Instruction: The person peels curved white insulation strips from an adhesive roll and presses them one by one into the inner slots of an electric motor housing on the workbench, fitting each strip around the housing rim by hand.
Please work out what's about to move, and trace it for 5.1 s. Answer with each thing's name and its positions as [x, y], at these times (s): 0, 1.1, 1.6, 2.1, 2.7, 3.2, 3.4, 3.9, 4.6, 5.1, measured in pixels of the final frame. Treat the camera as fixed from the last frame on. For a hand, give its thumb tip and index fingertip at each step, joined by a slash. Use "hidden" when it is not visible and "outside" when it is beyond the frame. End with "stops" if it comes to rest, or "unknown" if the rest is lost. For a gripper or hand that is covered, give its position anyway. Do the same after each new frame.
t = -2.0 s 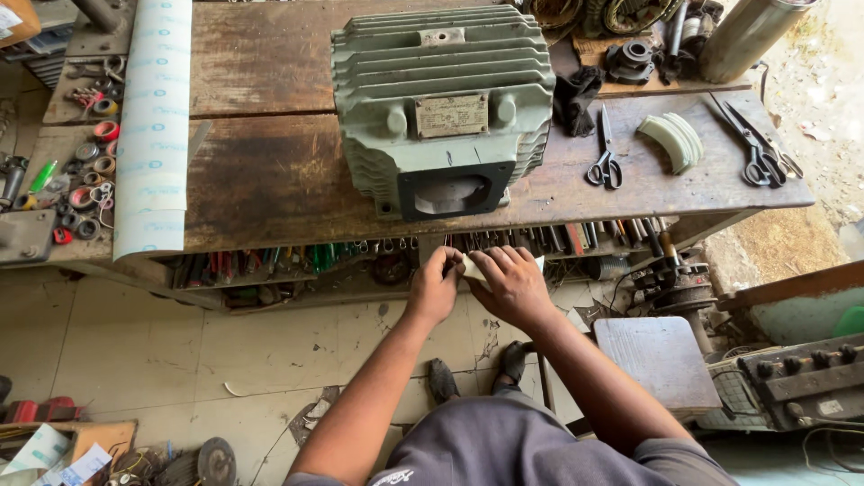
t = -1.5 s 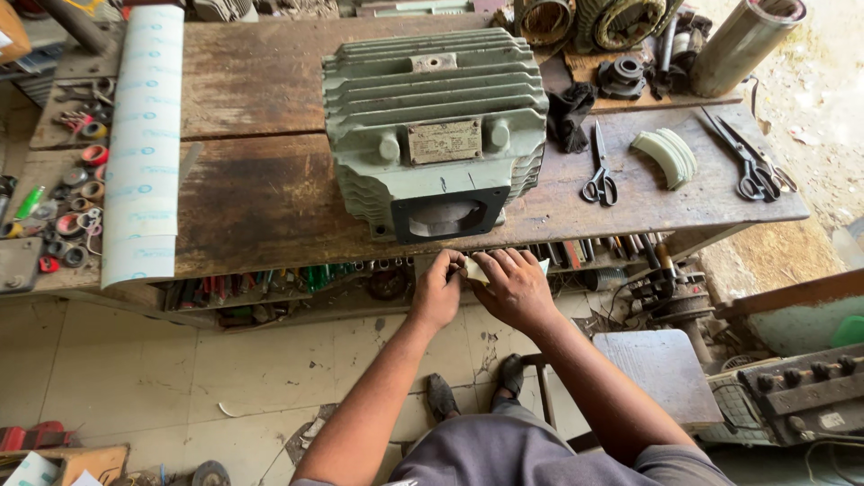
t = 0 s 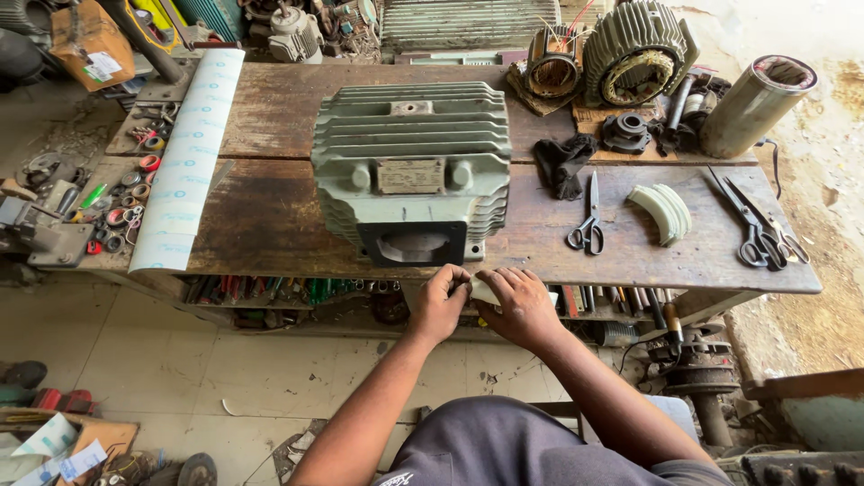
white insulation paper strip: [486, 290] [523, 307] [523, 302] [510, 292] [436, 296] [409, 308] [408, 307] [405, 305] [418, 305] [459, 287]
left hand: [467, 285]/[467, 281] [497, 298]/[496, 293] [498, 298]/[498, 290] [485, 295]/[485, 292] [419, 288]/[418, 286] [398, 299]/[399, 293] [396, 298]/[395, 293] [396, 294]/[394, 288] [399, 299]/[399, 293] [436, 324]/[432, 318]
right hand: [481, 307]/[482, 274] [518, 323]/[517, 291] [518, 319]/[520, 289] [507, 311]/[506, 277] [428, 312]/[429, 278] [399, 324]/[399, 293] [396, 322]/[396, 292] [394, 320]/[396, 289] [412, 319]/[421, 285] [476, 280]/[475, 267]

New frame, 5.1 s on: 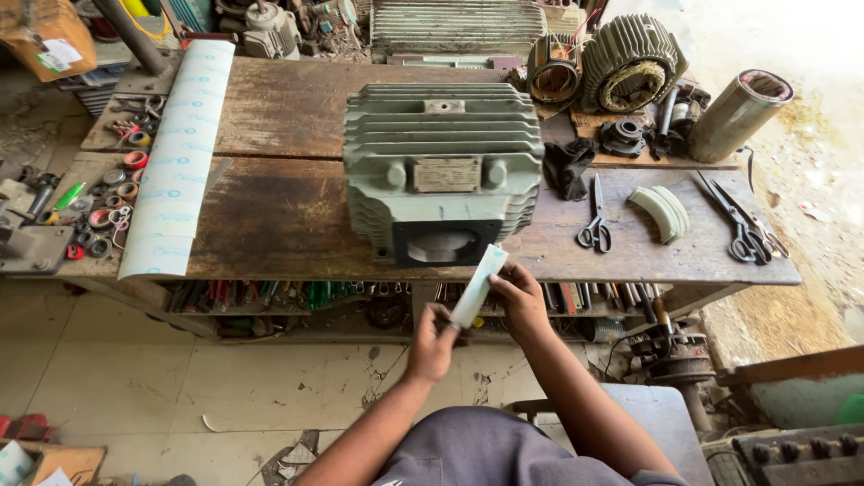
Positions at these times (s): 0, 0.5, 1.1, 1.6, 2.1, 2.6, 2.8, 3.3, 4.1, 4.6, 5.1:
white insulation paper strip: [478, 286] [539, 326] [573, 333] [553, 324] [508, 319] [456, 307] [442, 311] [438, 313] [451, 332] [449, 334] [442, 338]
left hand: [457, 324]/[452, 317] [522, 318]/[520, 314] [543, 323]/[543, 322] [528, 319]/[526, 315] [485, 310]/[484, 306] [438, 306]/[436, 299] [427, 307]/[427, 302] [424, 310]/[425, 304] [436, 332]/[437, 330] [428, 338]/[431, 331] [424, 340]/[426, 338]
right hand: [496, 279]/[493, 267] [555, 327]/[545, 313] [582, 347]/[580, 318] [555, 342]/[554, 310] [505, 334]/[504, 304] [454, 325]/[449, 292] [440, 327]/[434, 296] [435, 331]/[429, 297] [445, 349]/[443, 318] [442, 355]/[441, 320] [435, 357]/[434, 324]

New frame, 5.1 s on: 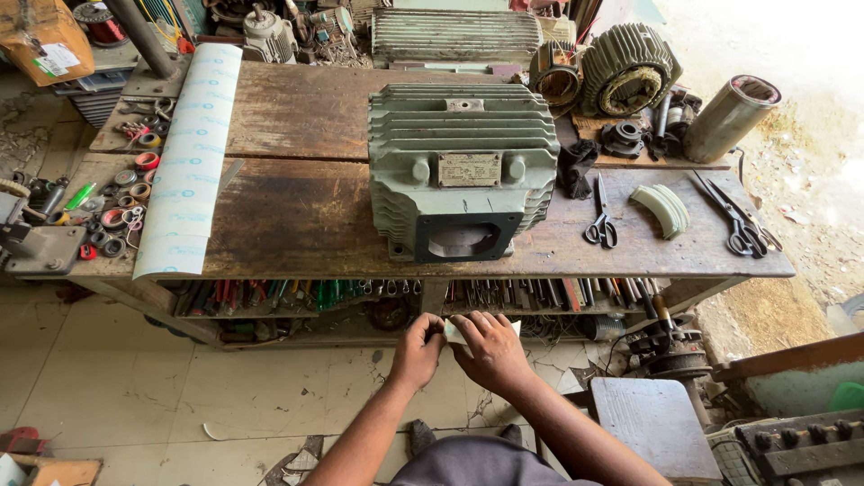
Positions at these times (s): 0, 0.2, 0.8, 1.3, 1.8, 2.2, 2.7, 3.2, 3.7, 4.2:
white insulation paper strip: [462, 331] [462, 334] [471, 331] [474, 327] [504, 327] [543, 331] [578, 324] [575, 292] [590, 254] [581, 193]
left hand: [442, 335]/[443, 332] [444, 336]/[444, 333] [452, 322]/[450, 317] [457, 320]/[456, 312] [484, 321]/[484, 312] [516, 322]/[521, 314] [552, 319]/[555, 310] [558, 297]/[555, 281] [576, 260]/[570, 250] [584, 216]/[560, 203]
right hand: [457, 349]/[455, 317] [458, 351]/[456, 318] [466, 346]/[466, 311] [470, 342]/[467, 309] [500, 343]/[498, 312] [537, 345]/[542, 312] [575, 332]/[579, 309] [565, 300]/[571, 278] [581, 258]/[584, 244] [573, 200]/[575, 188]

